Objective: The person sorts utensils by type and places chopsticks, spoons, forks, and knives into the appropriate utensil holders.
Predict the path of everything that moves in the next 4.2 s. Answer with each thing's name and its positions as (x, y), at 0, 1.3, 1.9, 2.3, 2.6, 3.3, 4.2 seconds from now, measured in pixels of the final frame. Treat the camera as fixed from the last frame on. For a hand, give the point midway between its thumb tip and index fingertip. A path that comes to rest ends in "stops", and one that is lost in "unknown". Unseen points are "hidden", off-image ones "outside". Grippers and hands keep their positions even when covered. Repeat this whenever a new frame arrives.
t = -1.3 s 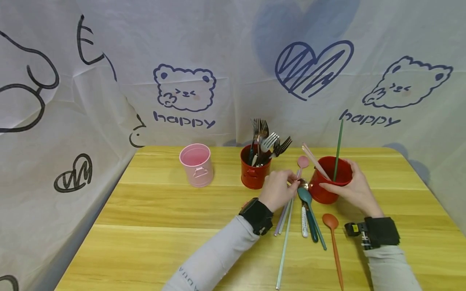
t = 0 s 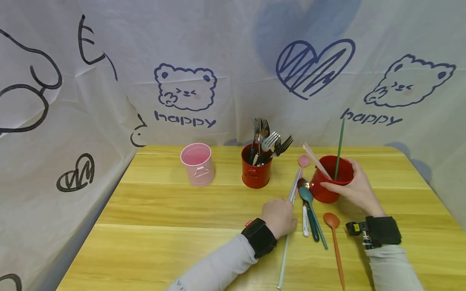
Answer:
mint green chopstick: (287, 241) (279, 233) (280, 223) (282, 218) (285, 208) (287, 193) (285, 174)
left hand: (286, 215) (284, 212) (283, 202) (286, 195) (288, 187) (285, 173) (282, 159)

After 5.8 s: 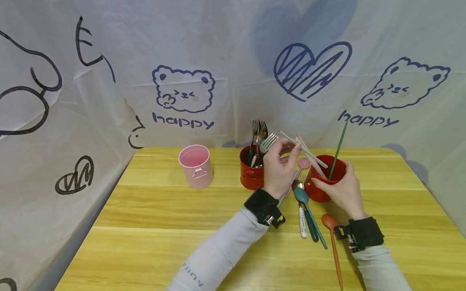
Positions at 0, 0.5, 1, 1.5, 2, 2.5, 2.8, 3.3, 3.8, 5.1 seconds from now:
mint green chopstick: (304, 150) (314, 160) (314, 160) hidden hidden hidden hidden hidden hidden hidden
left hand: (294, 146) (296, 170) (284, 180) (277, 190) (274, 200) (272, 205) stops

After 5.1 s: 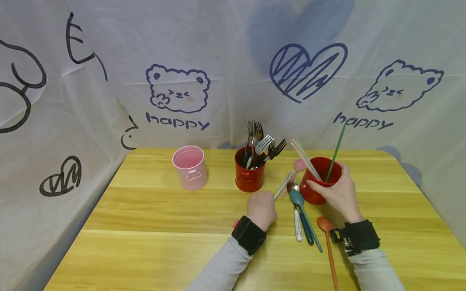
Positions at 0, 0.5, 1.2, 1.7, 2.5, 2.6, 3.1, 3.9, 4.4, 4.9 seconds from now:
pale blue-green chopstick: (275, 198) (278, 189) (284, 167) (278, 150) (279, 143) (285, 145) (304, 155) (310, 162) hidden hidden
left hand: (267, 207) (269, 201) (276, 184) (277, 173) (291, 157) (294, 156) (307, 163) (286, 180) (274, 184) (270, 188)

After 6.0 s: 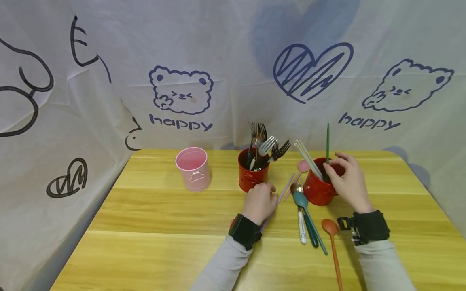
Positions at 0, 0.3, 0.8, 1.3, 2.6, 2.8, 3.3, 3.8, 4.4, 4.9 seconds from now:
lavender chopstick: (280, 200) (280, 200) (279, 200) (277, 201) (280, 194) (282, 189) (285, 168) (287, 168) (291, 154) (310, 147)
dark green chopstick: (328, 158) (325, 154) (313, 164) stops
left hand: (273, 191) (272, 192) (271, 198) (269, 202) (271, 202) (275, 197) (277, 181) (281, 179) (292, 160) (312, 157)
right hand: (320, 163) (319, 159) (322, 161) (333, 161) (321, 170) stops

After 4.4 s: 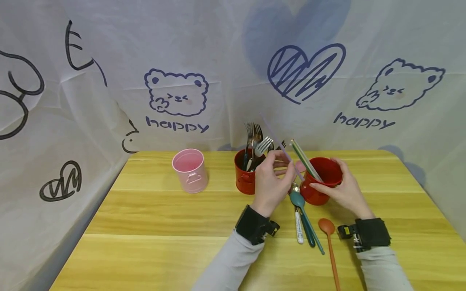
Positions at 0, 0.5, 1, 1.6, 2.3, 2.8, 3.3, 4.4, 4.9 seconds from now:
lavender chopstick: (286, 154) (305, 147) (309, 164) (309, 164) hidden hidden hidden hidden hidden
pink metal bucket: (190, 171) (190, 171) (190, 171) (190, 171) (190, 171) (190, 171) (190, 170) (192, 172) (201, 177)
left hand: (287, 160) (307, 157) (295, 174) (279, 184) (259, 182) (219, 161) (192, 157) (190, 161) (198, 164)
right hand: (316, 170) (316, 170) (316, 169) (317, 165) (293, 174) (276, 184) (276, 193) (297, 212) (298, 211)

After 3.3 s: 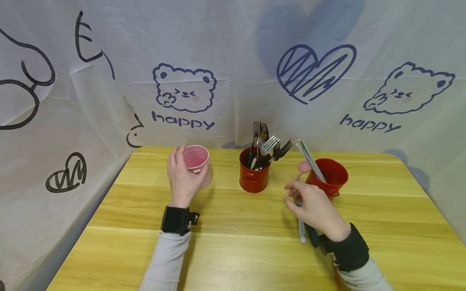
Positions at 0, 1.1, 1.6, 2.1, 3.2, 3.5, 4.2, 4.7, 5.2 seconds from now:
pink metal bucket: (195, 167) (197, 169) (206, 174) (213, 176) (217, 178) stops
teal plastic spoon: hidden (309, 218) (308, 218) (302, 205) (229, 156) (221, 150) (221, 164) stops
left hand: (198, 154) (195, 157) (203, 161) (209, 163) (214, 164) (214, 165) (216, 167) stops
right hand: (281, 192) (301, 212) (302, 211) (293, 198) (224, 150) (217, 145) (228, 166) (243, 184) (269, 202)

